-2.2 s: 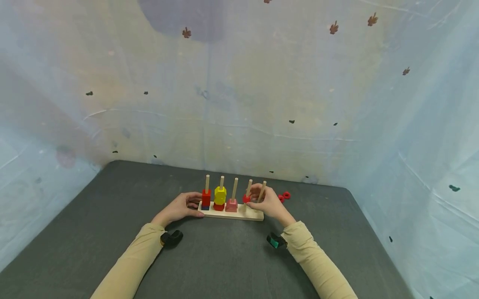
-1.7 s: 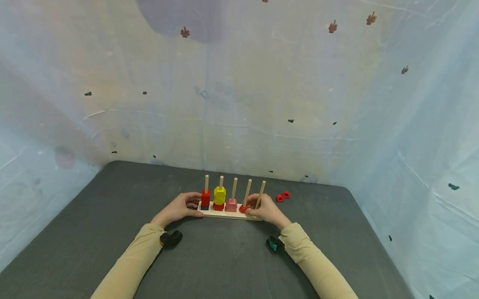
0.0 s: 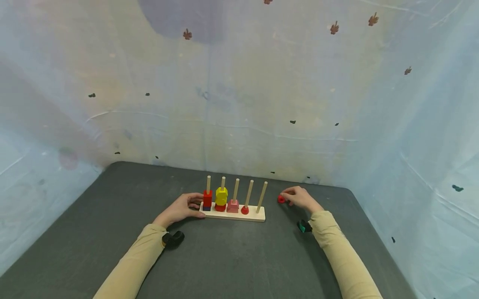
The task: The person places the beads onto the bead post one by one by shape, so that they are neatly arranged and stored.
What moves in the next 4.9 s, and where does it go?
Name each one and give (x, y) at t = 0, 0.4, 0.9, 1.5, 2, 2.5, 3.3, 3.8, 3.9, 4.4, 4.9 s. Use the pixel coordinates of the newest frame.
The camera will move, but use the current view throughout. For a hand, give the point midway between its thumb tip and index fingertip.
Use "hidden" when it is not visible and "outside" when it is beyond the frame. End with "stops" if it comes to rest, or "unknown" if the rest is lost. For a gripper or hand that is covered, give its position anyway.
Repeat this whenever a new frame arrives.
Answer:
red wooden bead: (281, 199) (281, 203) (283, 206) (285, 197) (277, 178) (260, 173) (252, 179) (249, 195) (248, 198) (246, 207) (246, 207)
right hand: (279, 195) (276, 200) (279, 203) (283, 195) (275, 175) (259, 170) (248, 180) (246, 194) (245, 198) (244, 206) (257, 200)

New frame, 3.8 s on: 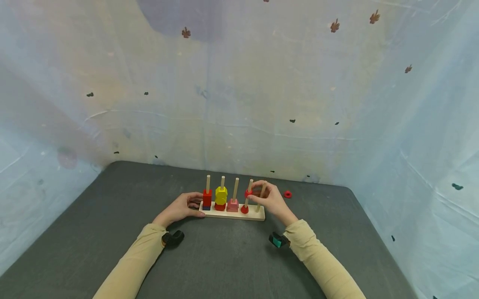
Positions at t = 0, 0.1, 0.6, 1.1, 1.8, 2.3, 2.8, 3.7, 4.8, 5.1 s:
red wooden bead: (249, 194) (248, 198) (246, 206) stops
red wooden bead: (287, 194) (287, 194) (287, 194) (287, 194) (287, 194) (287, 194) (287, 195) (285, 198) (266, 177) (257, 181)
right hand: (246, 194) (245, 197) (244, 206) (257, 199) (290, 184) (289, 189) (284, 191) (283, 195) (262, 177) (254, 181)

